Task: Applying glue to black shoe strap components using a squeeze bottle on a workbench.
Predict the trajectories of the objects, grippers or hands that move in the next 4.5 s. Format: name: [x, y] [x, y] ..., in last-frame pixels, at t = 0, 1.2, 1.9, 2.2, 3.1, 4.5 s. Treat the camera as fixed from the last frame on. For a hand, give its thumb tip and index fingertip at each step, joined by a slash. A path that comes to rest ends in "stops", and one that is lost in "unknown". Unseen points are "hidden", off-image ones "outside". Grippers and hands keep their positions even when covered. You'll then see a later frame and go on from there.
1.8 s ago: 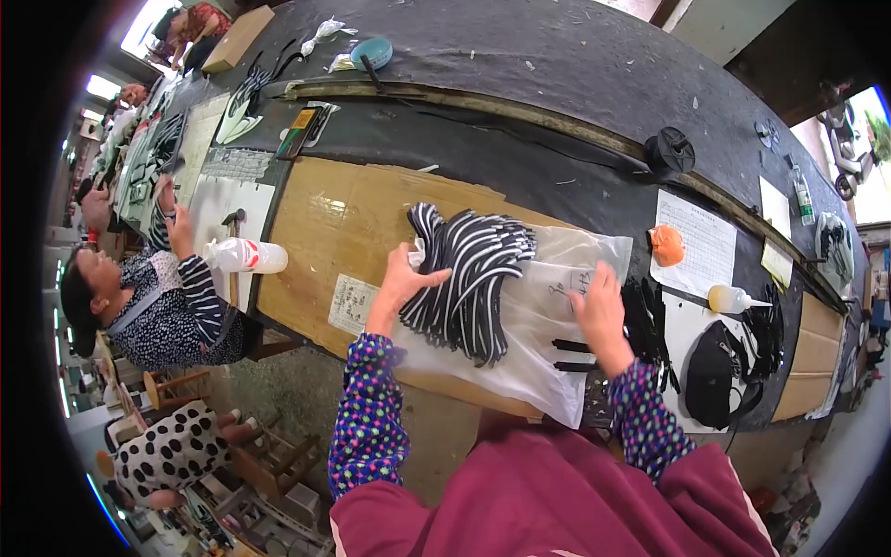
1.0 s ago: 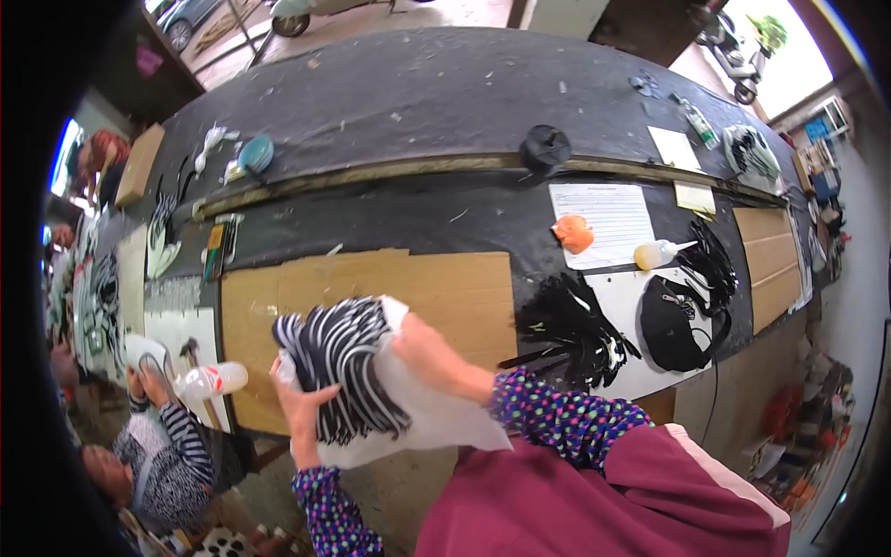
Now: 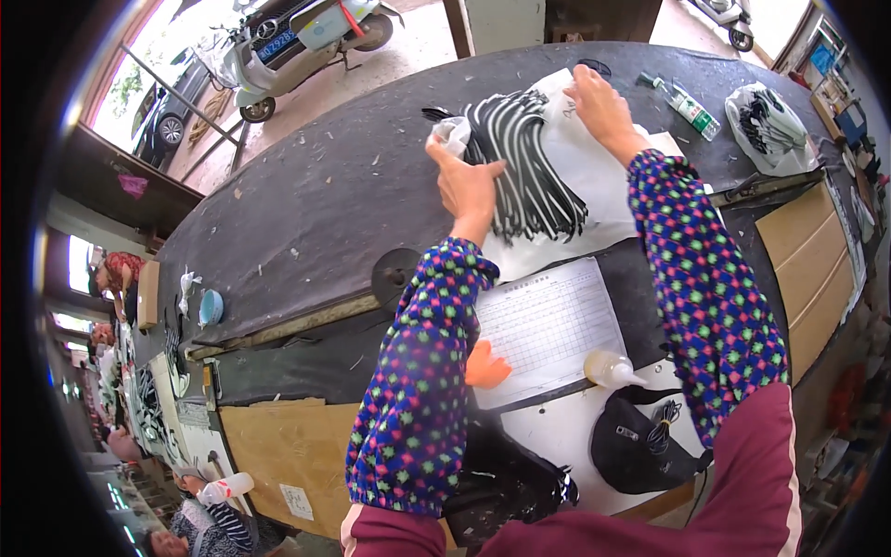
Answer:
glue squeeze bottle: [610, 369] [492, 511] [711, 471] [668, 458] [563, 465] [588, 448]
pile of black shoe straps: [504, 480] [504, 480] [488, 484] [490, 479] [488, 483] [466, 496]
left hand: [502, 165]/[439, 140] outside/[481, 534] [537, 493]/[503, 478] [529, 476]/[493, 475] [505, 502]/[505, 490] [463, 471]/[460, 469]
right hand: [570, 87]/[581, 85] outside/[461, 538] outside/[702, 536] [670, 535]/[648, 489] [558, 483]/[544, 467] [579, 537]/[566, 483]

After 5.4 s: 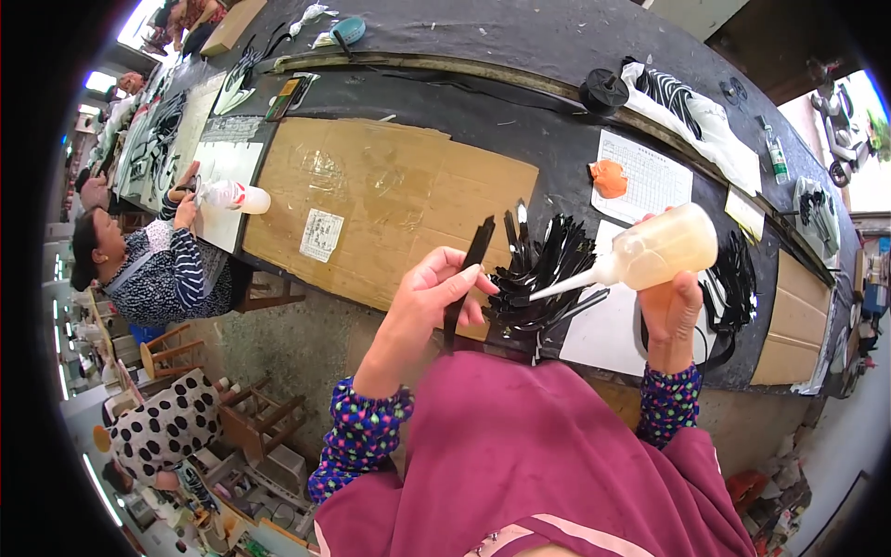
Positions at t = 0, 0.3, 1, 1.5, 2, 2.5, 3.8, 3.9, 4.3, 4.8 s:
glue squeeze bottle: [659, 249] [685, 220] [705, 213] [713, 217] [727, 234] [731, 253] [739, 262] [737, 257] [740, 267] [738, 278]
black shoe strap: [464, 283] [471, 291] [488, 278] [500, 274] [506, 279] [515, 299] hidden hidden [524, 306] [522, 309]
left hand: [467, 263]/[472, 268] [472, 286]/[484, 281] [494, 281]/[498, 279] [502, 280]/[505, 275] [503, 278]/[508, 279] [509, 299]/[510, 300] unknown
right hand: [683, 274]/[666, 208] [734, 251]/[698, 168] [760, 245]/[723, 170] [761, 238]/[732, 184] [775, 260]/[742, 189] [776, 283]/[743, 201] [778, 301]/[752, 204] [785, 307]/[751, 204] [777, 300]/[752, 217] [770, 315]/[756, 218]

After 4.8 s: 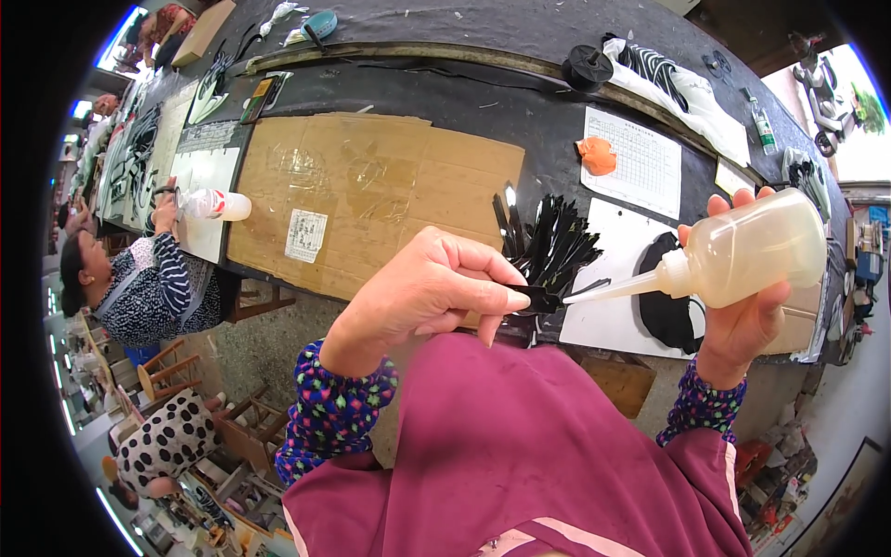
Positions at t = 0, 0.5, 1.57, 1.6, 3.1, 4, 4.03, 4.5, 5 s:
glue squeeze bottle: [748, 251] [747, 256] [742, 256] [741, 255] [737, 252] [734, 256] [735, 258] [736, 262] [738, 266]
right hand: [785, 287]/[760, 189] [783, 300]/[761, 188] [773, 301]/[755, 182] [772, 303]/[755, 183] [774, 288]/[750, 188] [769, 286]/[747, 198] [769, 288]/[748, 200] [767, 289]/[748, 206] [771, 297]/[752, 207]

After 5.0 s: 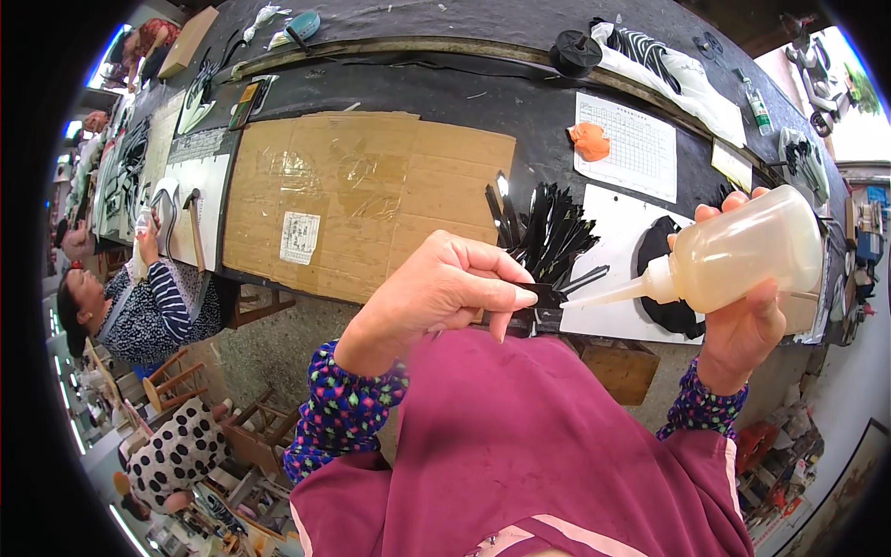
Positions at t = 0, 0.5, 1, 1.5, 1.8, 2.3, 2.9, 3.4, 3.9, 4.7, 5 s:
glue squeeze bottle: [739, 251] [738, 241] [734, 242] [734, 242] [735, 243] [734, 245] [725, 240] [614, 224] [652, 244] [701, 260] [713, 261]
black shoe strap: [533, 295] [536, 300] [537, 305] [537, 305] [537, 298] [528, 289] [520, 273] [380, 146] stops
right hand: [776, 284]/[752, 189] [779, 270]/[749, 183] [774, 272]/[744, 183] [773, 271]/[743, 182] [774, 275]/[746, 181] [770, 277]/[747, 183] [758, 268]/[732, 178] [647, 226]/[624, 200] [684, 251]/[663, 224] [732, 268]/[708, 236] [737, 273]/[722, 235]

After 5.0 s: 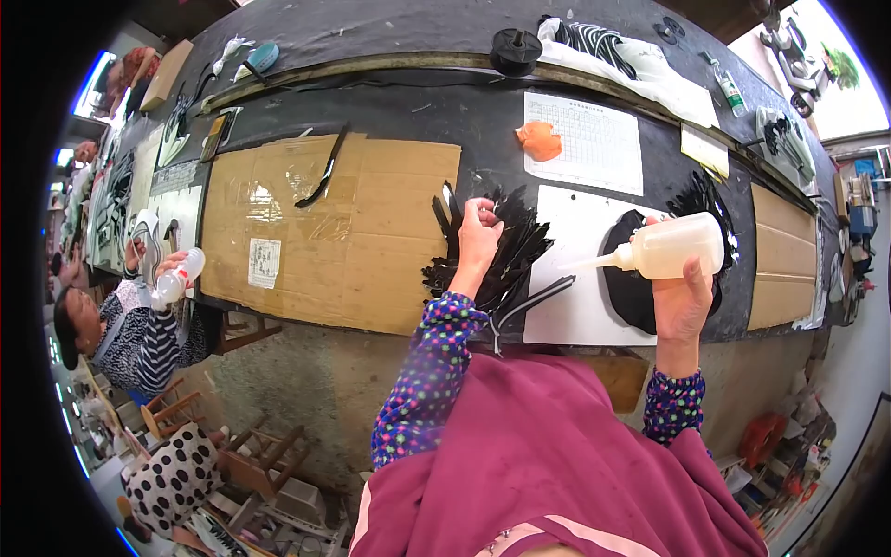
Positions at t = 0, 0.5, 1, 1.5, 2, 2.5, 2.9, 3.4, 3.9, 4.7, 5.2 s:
glue squeeze bottle: [672, 248] [573, 233] [522, 242] [696, 220] [706, 249] [702, 250] [710, 251] [719, 258] [712, 257] [708, 267] [710, 270]
black shoe strap: [490, 213] [493, 216] [310, 231] [480, 328] [494, 361] [495, 358] [499, 360] [503, 364] [509, 371] [498, 372] [490, 372]
left hand: [500, 221]/[491, 211] [498, 209]/[502, 215] [320, 227]/[335, 222] [473, 335]/[487, 325] [485, 359]/[501, 348] [487, 356]/[500, 343] [492, 358]/[505, 345] [494, 362]/[507, 348] [499, 369]/[512, 355] [488, 369]/[502, 358] [479, 369]/[493, 356]
right hand: [699, 257]/[682, 218] [606, 217]/[564, 201] [542, 224]/[516, 219] [754, 253]/[686, 155] [756, 297]/[700, 163] [744, 299]/[698, 161] [751, 301]/[703, 166] [772, 316]/[716, 171] [763, 312]/[707, 166] [759, 325]/[707, 178] unknown

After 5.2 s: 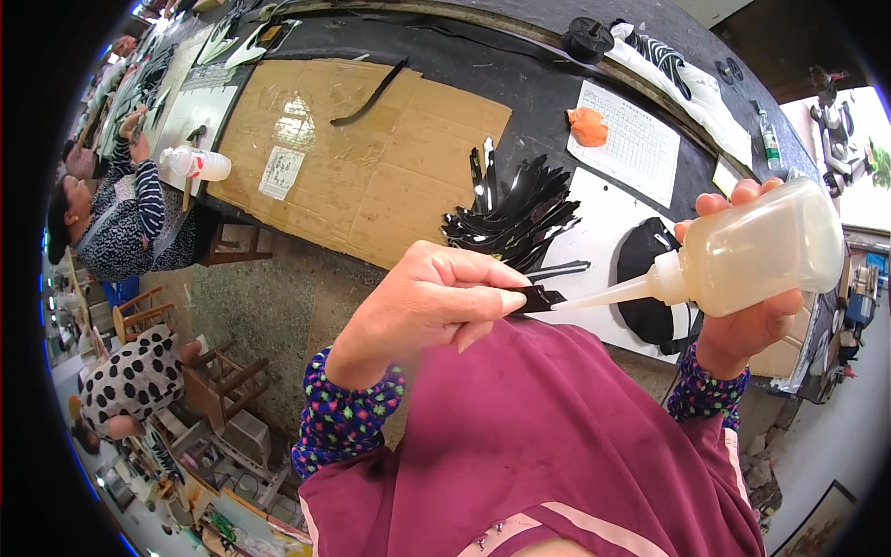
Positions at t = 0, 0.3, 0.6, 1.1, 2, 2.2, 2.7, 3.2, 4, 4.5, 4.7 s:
glue squeeze bottle: [752, 248] [752, 249] [759, 245] [747, 240] [663, 182] [636, 173] [664, 201] [705, 242] [756, 255] [791, 266] [792, 267]
black shoe strap: [529, 298] [527, 296] [525, 299] [522, 297] [385, 190] [379, 135] [394, 105] stops
black shoe strap: hidden hidden hidden hidden hidden hidden hidden hidden [542, 214] [588, 264] [598, 276]
left hand: [510, 299]/[525, 291] [506, 296]/[521, 286] [502, 299]/[518, 292] [501, 293]/[517, 287] [403, 168]/[415, 176] [403, 111]/[402, 119] [454, 125]/[446, 120] [545, 229]/[535, 211] [562, 216]/[564, 207] [601, 279]/[601, 267] [608, 286]/[605, 280]

